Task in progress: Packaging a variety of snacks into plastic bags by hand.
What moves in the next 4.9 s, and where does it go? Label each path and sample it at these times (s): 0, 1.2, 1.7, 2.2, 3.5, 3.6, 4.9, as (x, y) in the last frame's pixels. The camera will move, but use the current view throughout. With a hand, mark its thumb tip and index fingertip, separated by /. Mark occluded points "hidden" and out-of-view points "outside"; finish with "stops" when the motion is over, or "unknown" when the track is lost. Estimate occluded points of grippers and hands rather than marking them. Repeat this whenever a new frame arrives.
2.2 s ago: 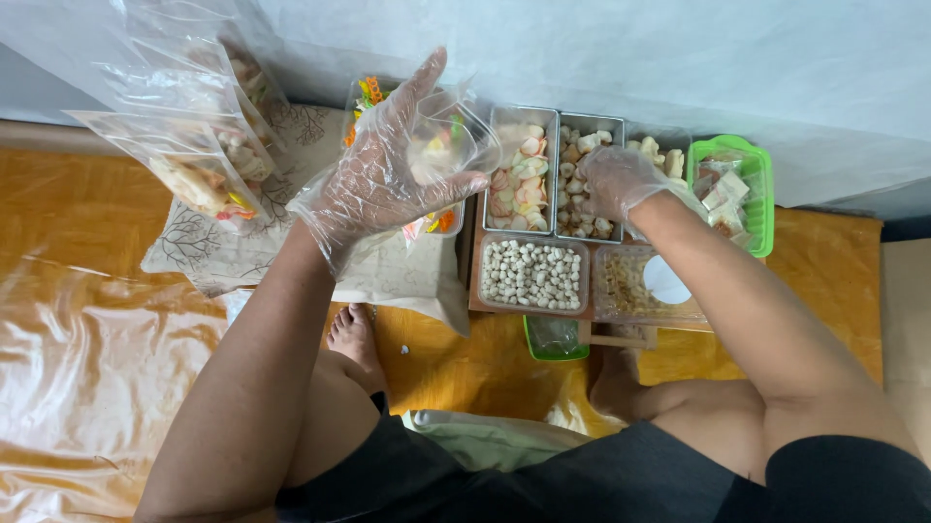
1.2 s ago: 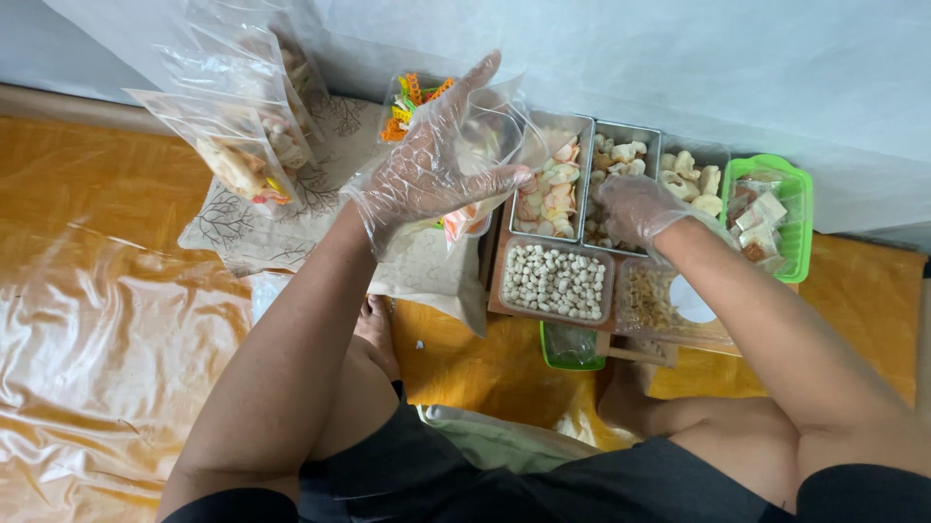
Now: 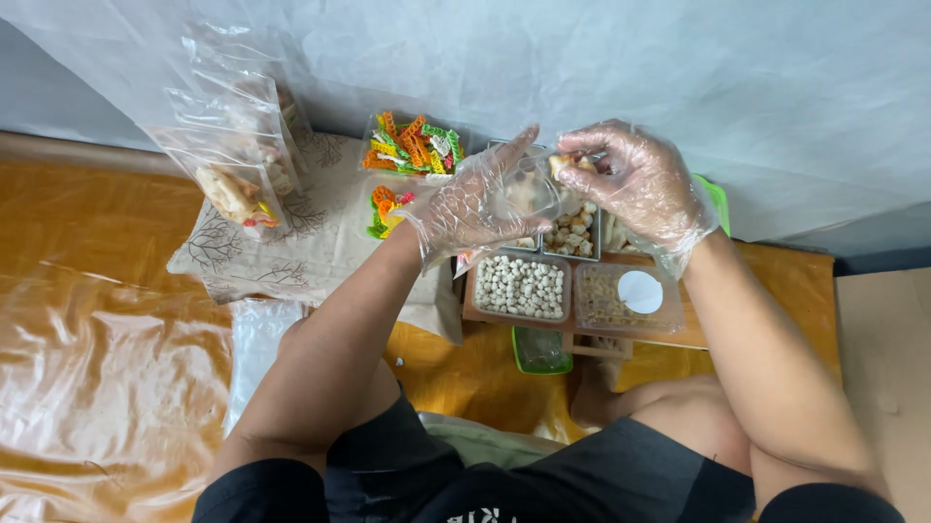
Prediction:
clear zip pouch of mixed snacks: (519, 192) (534, 178) (521, 174) (525, 181) (518, 189) (513, 190) (325, 178)
long pale cracker: hidden hidden (615, 216) (670, 156) hidden hidden hidden
left hand: (542, 230)/(534, 128) (537, 160)/(504, 54) (496, 133)/(506, 60) (505, 140)/(533, 77) (548, 230)/(532, 117) (538, 238)/(520, 118) (317, 142)/(333, 138)
right hand: (564, 177)/(567, 147) (646, 228)/(637, 197) (639, 232)/(637, 227) (683, 159)/(696, 146) (577, 212)/(577, 203) (566, 208)/(568, 204) (551, 217)/(548, 203)

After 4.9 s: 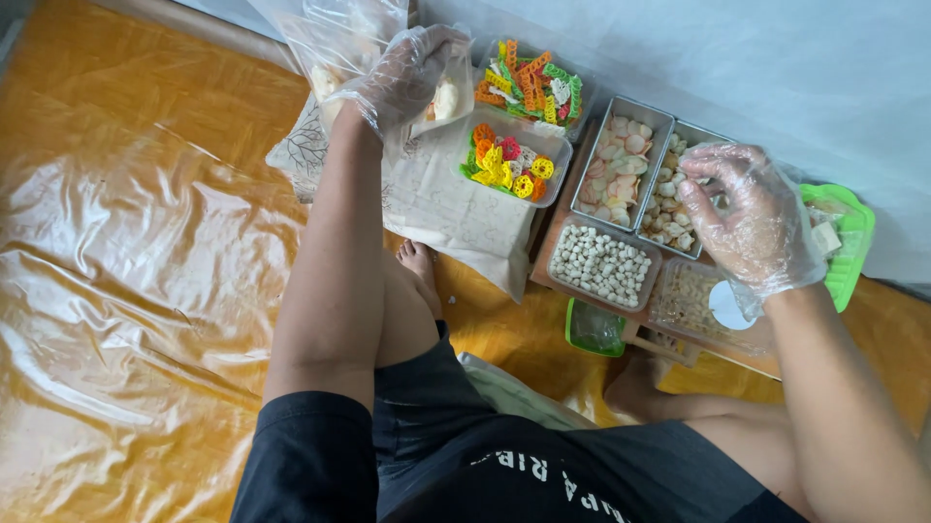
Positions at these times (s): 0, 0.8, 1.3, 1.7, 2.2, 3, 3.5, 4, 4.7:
clear zip pouch of mixed snacks: (444, 92) (453, 117) (461, 112) (462, 103) (460, 103) (456, 101) (455, 102) (453, 95) (444, 92)
small red and white seasoning packet: hidden hidden hidden hidden (788, 251) (808, 240) (755, 166) (540, 66) (467, 66)
left hand: (447, 49)/(463, 47) (479, 60)/(471, 38) (465, 61)/(472, 36) (470, 60)/(468, 35) (471, 50)/(468, 27) (474, 47)/(467, 25) (460, 43)/(460, 18) (471, 45)/(443, 40) (430, 49)/(438, 59)
right hand: (689, 185)/(693, 169) (825, 217)/(829, 204) (828, 259)/(828, 253) (817, 267)/(823, 252) (790, 283)/(806, 248) (831, 248)/(834, 239) (772, 175)/(775, 157) (563, 75)/(566, 54) (476, 61)/(476, 48)

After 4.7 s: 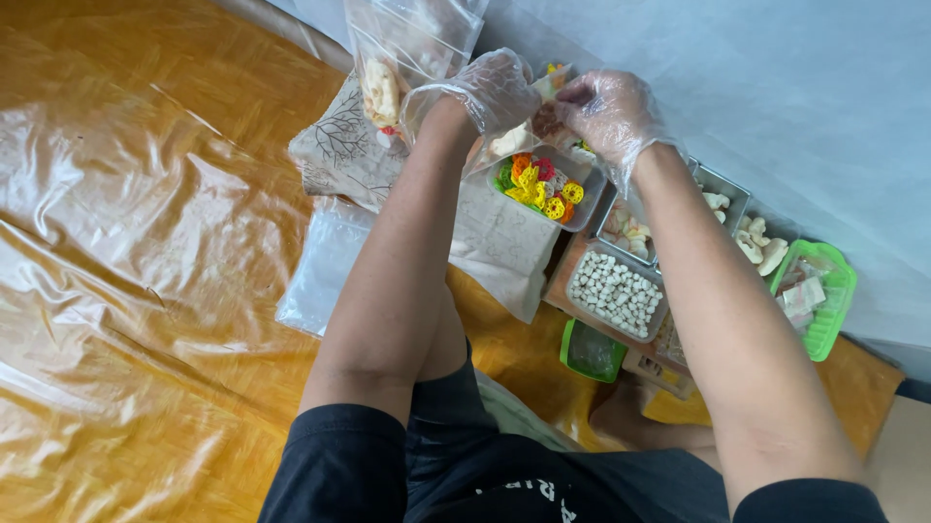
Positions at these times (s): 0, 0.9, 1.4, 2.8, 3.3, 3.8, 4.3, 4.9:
clear zip pouch of mixed snacks: (515, 135) (517, 141) (520, 137) (559, 134) stops
left hand: (519, 96)/(519, 105) (532, 102)/(523, 107) (524, 96)/(527, 108) (626, 373)/(615, 370) (613, 357)/(604, 348) (613, 377)/(602, 369) (608, 381)/(598, 379) (603, 402)/(596, 404)
right hand: (560, 115)/(560, 102) (550, 111)/(542, 93) (563, 100)/(551, 82) unknown

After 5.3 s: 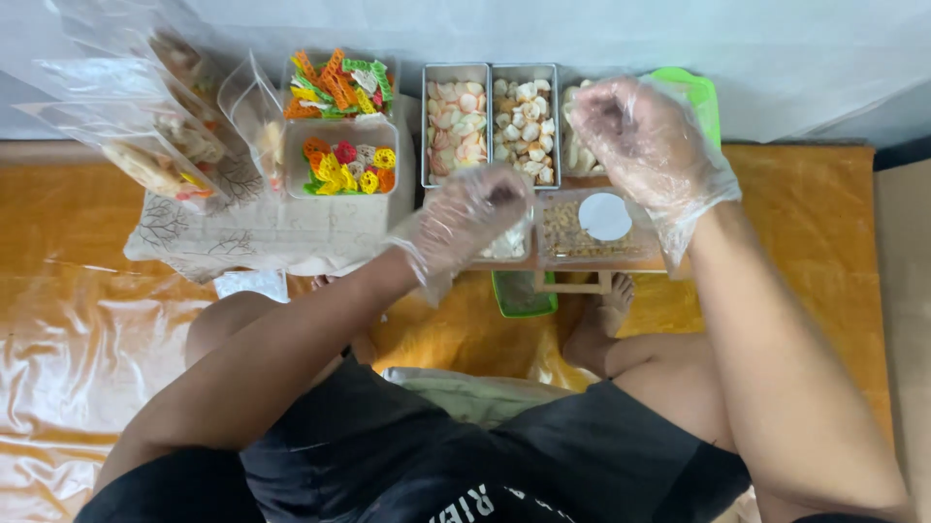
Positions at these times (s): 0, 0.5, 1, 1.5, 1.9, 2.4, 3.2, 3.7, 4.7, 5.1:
small clear plastic bag: (512, 211) (467, 148) (500, 173) (497, 180) (490, 176) (490, 168) (482, 168) (486, 166) (492, 172) (492, 176)
left hand: (526, 215)/(522, 217) (460, 106)/(439, 98) (516, 215)/(473, 108) (515, 209)/(501, 151) (512, 213)/(497, 156) (505, 197)/(495, 133) (501, 196)/(493, 140) (502, 192)/(484, 128) (502, 184)/(490, 158) (484, 189)/(487, 168)
right hand: (577, 125)/(577, 114) (478, 172)/(490, 174) (521, 156)/(531, 135) (509, 165)/(525, 139) (509, 164)/(515, 141) (517, 167)/(517, 148) (484, 200)/(474, 198) (495, 186)/(475, 183) (501, 198)/(496, 194) (492, 206)/(487, 204)

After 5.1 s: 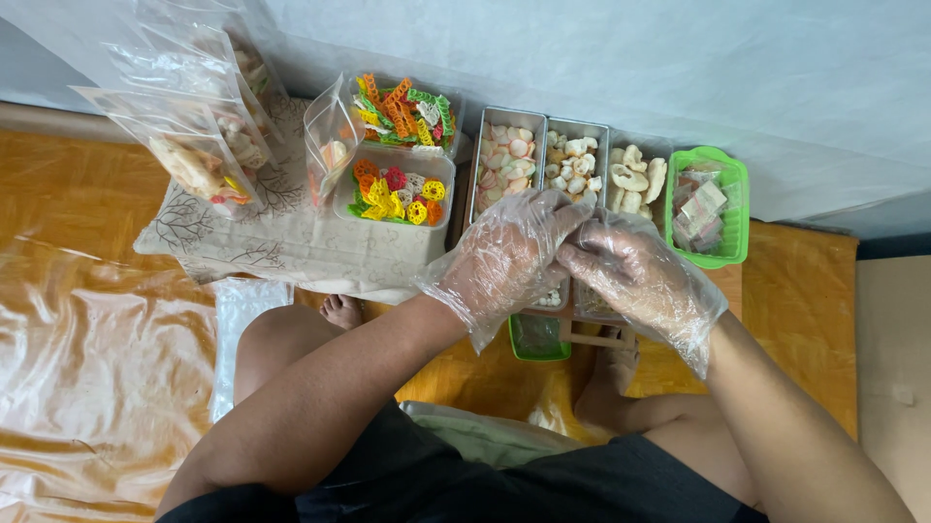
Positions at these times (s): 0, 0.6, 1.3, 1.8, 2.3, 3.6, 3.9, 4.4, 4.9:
small clear plastic bag: (573, 232) (576, 224) (543, 230) (518, 219) (511, 232) (507, 252) stops
left hand: (564, 243)/(575, 225) (587, 241)/(575, 202) (564, 233)/(556, 203) (534, 227)/(526, 209) (525, 243)/(514, 231) (518, 260)/(513, 243) (530, 264)/(517, 246) (527, 264)/(518, 248) (511, 262)/(508, 254)
right hand: (567, 260)/(560, 256) (557, 240)/(573, 255) (542, 229)/(562, 253) (525, 273)/(525, 253) (505, 281)/(519, 258) (535, 274)/(533, 261) (519, 282)/(528, 267) (503, 263)/(515, 258) (537, 270)/(532, 261)

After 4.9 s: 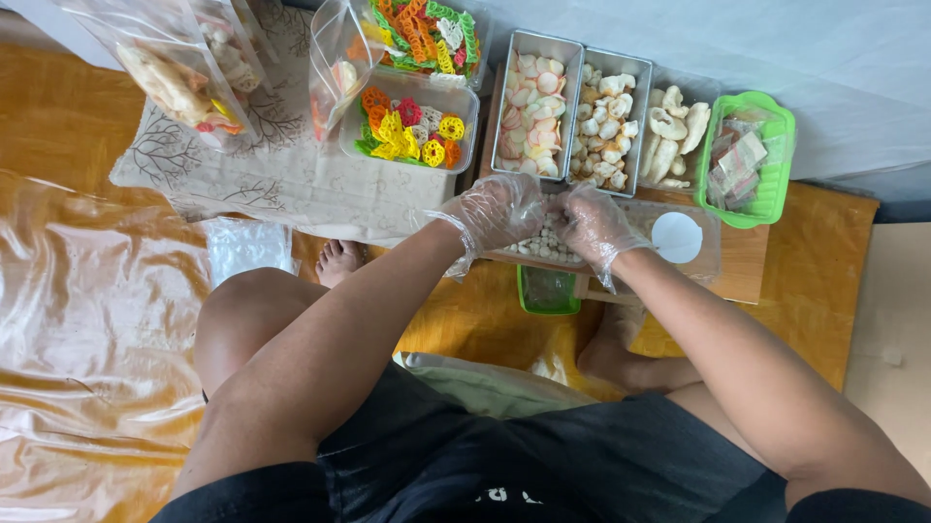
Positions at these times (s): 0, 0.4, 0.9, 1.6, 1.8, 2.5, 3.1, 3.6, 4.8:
handful of small white snack balls: (560, 222) (572, 226) (572, 214) (571, 202) (567, 202) (562, 204) hidden hidden hidden
handful of small white snack balls: hidden hidden hidden hidden hidden hidden hidden (553, 233) (560, 195)
left hand: (535, 215)/(532, 205) (532, 215)/(533, 203) (535, 218)/(534, 199) (550, 230)/(544, 194) (537, 216)/(539, 198) (557, 222)/(541, 190) (552, 213)/(542, 187) (536, 208)/(534, 201) (556, 218)/(546, 189)
right hand: (558, 225)/(553, 214) (571, 214)/(561, 204) (574, 200)/(565, 196) (571, 203)/(558, 189) (573, 209)/(560, 190) (564, 213)/(550, 192) (546, 236)/(551, 210) (536, 216)/(541, 216) (564, 207)/(553, 187)

